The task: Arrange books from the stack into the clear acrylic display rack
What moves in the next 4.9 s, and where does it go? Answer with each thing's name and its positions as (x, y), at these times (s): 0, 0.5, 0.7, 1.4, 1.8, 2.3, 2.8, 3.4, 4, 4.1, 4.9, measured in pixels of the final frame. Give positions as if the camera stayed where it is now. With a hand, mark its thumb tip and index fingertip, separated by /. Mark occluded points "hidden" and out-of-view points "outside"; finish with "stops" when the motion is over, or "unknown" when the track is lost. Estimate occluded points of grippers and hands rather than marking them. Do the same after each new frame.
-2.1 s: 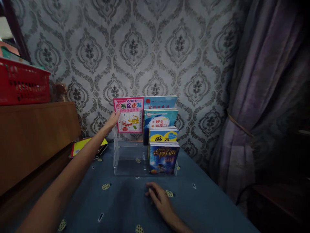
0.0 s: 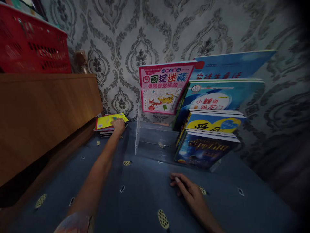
yellow workbook with red edge: (111, 121) (108, 128) (106, 139) (110, 175) (133, 194) (154, 209) (157, 209) (154, 206) stops
left hand: (124, 123)/(123, 121) (113, 136)/(116, 132) (107, 151)/(112, 145) (109, 193)/(119, 185) (151, 226)/(159, 215) outside (150, 188)/(151, 173) (134, 167)/(139, 166) (130, 163)/(135, 162) (131, 161)/(135, 162) (127, 155)/(131, 156)
right hand: (175, 177)/(169, 176) (174, 178)/(169, 177) (174, 179)/(168, 177) (172, 181)/(168, 179) (174, 200)/(166, 189) (181, 202)/(174, 188) (181, 203)/(175, 187) (174, 197)/(167, 185) outside/(106, 228) outside/(107, 224) (126, 183)/(121, 177)

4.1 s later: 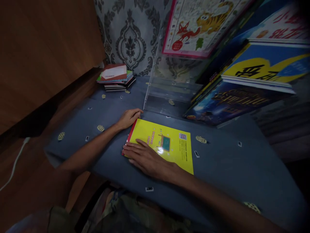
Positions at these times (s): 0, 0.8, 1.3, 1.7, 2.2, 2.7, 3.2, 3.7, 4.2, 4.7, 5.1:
yellow workbook with red edge: (160, 144) (160, 144) (160, 144) (160, 144) (160, 144) (160, 144) (160, 144) (160, 144) (160, 144) (160, 144) (160, 153)
left hand: (140, 113)/(144, 114) (137, 106)/(140, 108) (139, 108)/(140, 111) (141, 111)/(139, 118) (142, 114)/(139, 119) (155, 138)/(154, 127) (190, 152)/(192, 138) (194, 177)/(200, 163) (187, 210)/(203, 190) (152, 171)/(160, 149) (147, 176)/(152, 149)
right hand: (127, 160)/(120, 153) (135, 130)/(129, 125) (137, 129)/(132, 125) (153, 133)/(147, 127) (186, 140)/(178, 131) (200, 133)/(188, 127) (202, 130)/(189, 125) (203, 133)/(187, 128) (192, 139)/(183, 132) (184, 146)/(177, 136) (179, 163)/(173, 147)

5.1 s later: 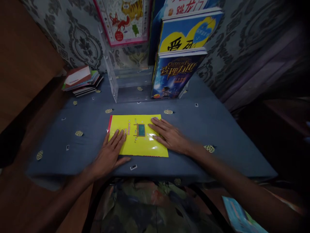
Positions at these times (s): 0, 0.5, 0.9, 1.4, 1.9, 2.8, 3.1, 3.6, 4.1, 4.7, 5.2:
yellow workbook with red edge: (137, 135) (139, 149) (143, 157) (139, 125) (132, 117) (129, 126) stops
left hand: (130, 158)/(128, 134) (129, 172)/(129, 147) (123, 169)/(130, 153) (108, 135)/(117, 128) (116, 118)/(117, 115) (120, 113)/(119, 109) (120, 110)/(119, 107) (116, 111)/(118, 107) (117, 111)/(118, 106) (121, 111)/(122, 106) (140, 115)/(143, 107)
right hand: (153, 137)/(147, 126) (166, 179)/(156, 150) (170, 171)/(159, 160) (167, 115)/(164, 109) (143, 113)/(146, 116) (137, 119)/(145, 119) (141, 113)/(140, 113) (118, 111)/(111, 104) (133, 108)/(127, 103) (147, 104)/(140, 99) (147, 103)/(140, 98)

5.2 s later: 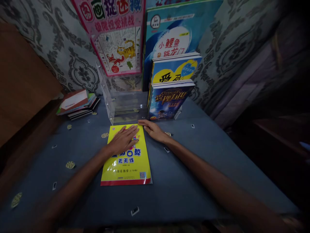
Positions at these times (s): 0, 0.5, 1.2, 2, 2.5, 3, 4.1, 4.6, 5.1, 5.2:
left hand: (138, 141)/(140, 130) (139, 141)/(144, 132) (140, 140)/(144, 132) (126, 131)/(124, 131) (135, 132)/(136, 126) (141, 134)/(141, 125) (143, 136)/(145, 129) (143, 138)/(146, 134) (143, 145)/(147, 138) (143, 145)/(147, 138)
right hand: (144, 127)/(136, 122) (143, 128)/(135, 124) (145, 131)/(136, 127) (145, 132)/(136, 128) (145, 132)/(135, 129) (145, 133)/(135, 128) (150, 142)/(138, 137) (151, 147)/(139, 143) (150, 153)/(139, 152) (150, 157)/(140, 156)

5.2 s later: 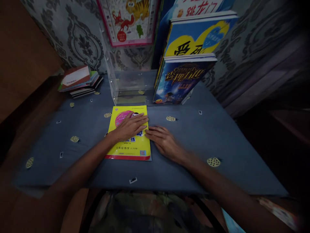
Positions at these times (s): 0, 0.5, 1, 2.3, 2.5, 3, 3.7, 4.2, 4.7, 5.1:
left hand: (146, 126)/(150, 120) (147, 134)/(150, 128) (147, 152)/(151, 140) (147, 185)/(144, 162) (145, 184)/(142, 162) (126, 177)/(125, 158) (113, 172)/(114, 156) (109, 168)/(113, 158) (98, 156)/(103, 159) (104, 157)/(113, 144)
right hand: (152, 138)/(142, 137) (155, 155)/(143, 152) (159, 170)/(145, 163) (159, 171)/(144, 162) (159, 171)/(143, 162) (160, 171)/(144, 162) (136, 167)/(123, 159) (109, 168)/(100, 156) (111, 163)/(102, 156) (111, 162)/(98, 159)

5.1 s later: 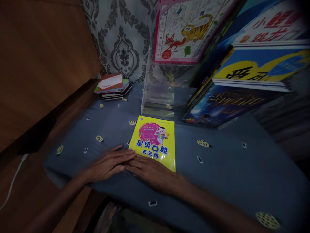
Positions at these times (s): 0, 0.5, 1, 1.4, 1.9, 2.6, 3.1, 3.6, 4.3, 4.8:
yellow workbook with red edge: (153, 142) (153, 142) (153, 142) (153, 142) (153, 142) (153, 142) (163, 177) (180, 144) (162, 153) (161, 153)
left hand: (126, 167)/(138, 155) (131, 151)/(140, 141) (140, 129)/(145, 122) (143, 125)/(144, 119) (142, 125)/(145, 120) (144, 135)/(147, 128) (145, 147)/(150, 138) (154, 159)/(157, 156) (144, 156)/(145, 143) (150, 133)/(151, 125)
right hand: (132, 173)/(120, 166) (134, 172)/(122, 167) (133, 173)/(122, 166) (134, 173)/(124, 166) (145, 189)/(140, 165) (177, 221)/(172, 198) outside unknown

